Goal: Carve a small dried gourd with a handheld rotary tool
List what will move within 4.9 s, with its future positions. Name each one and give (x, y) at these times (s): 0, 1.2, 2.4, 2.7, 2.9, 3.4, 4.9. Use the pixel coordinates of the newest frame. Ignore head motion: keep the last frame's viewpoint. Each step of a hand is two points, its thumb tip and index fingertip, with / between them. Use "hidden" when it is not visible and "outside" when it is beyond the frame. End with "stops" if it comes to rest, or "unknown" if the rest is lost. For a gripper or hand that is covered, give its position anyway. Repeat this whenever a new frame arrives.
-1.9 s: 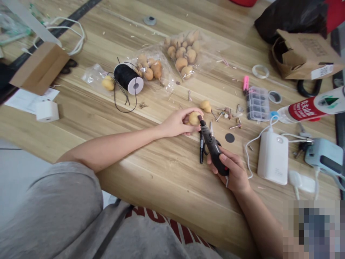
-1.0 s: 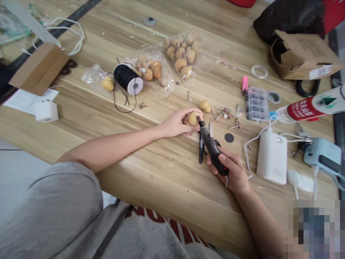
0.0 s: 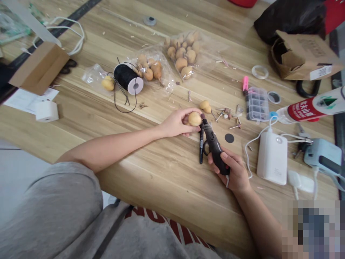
left hand: (201, 131)/(202, 117) (198, 130)/(201, 119) (195, 131)/(201, 118) stops

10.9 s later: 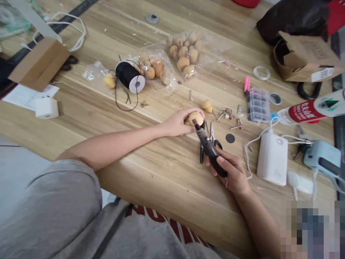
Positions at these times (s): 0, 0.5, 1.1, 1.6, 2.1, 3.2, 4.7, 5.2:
small tan dried gourd: (195, 119) (195, 119) (194, 120) (194, 119) (194, 119) (192, 119) (185, 101) (190, 104)
black handheld rotary tool: (211, 153) (211, 152) (215, 149) (212, 152) (212, 152) (229, 144) (222, 148) (217, 147)
left hand: (196, 131)/(203, 119) (194, 131)/(203, 121) (196, 131)/(203, 121) (195, 130)/(201, 122) (195, 130)/(202, 122) (195, 129)/(198, 117) (196, 112)/(193, 101) (198, 118)/(197, 106)
right hand: (217, 158)/(206, 150) (216, 157)/(205, 152) (220, 154)/(210, 149) (217, 157)/(207, 149) (218, 157)/(208, 149) (234, 146)/(225, 150) (226, 150)/(221, 150) (219, 153)/(214, 149)

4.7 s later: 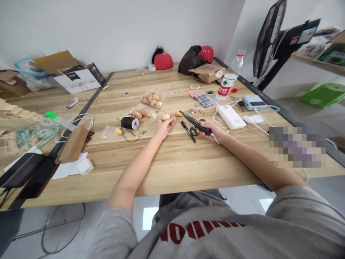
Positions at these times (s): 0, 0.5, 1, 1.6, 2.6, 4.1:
small tan dried gourd: (165, 117) (169, 117) (168, 117) (170, 117) (171, 117) (174, 125)
left hand: (174, 118)/(169, 115) (177, 120)/(173, 116) (175, 120)/(171, 114) (177, 120)/(173, 116) (178, 121)/(174, 117) (183, 128)/(180, 125)
right hand: (199, 124)/(199, 127) (197, 127)/(194, 128) (197, 127)/(193, 129) (198, 125)/(195, 128) (199, 124)/(197, 128) (197, 129)/(193, 133)

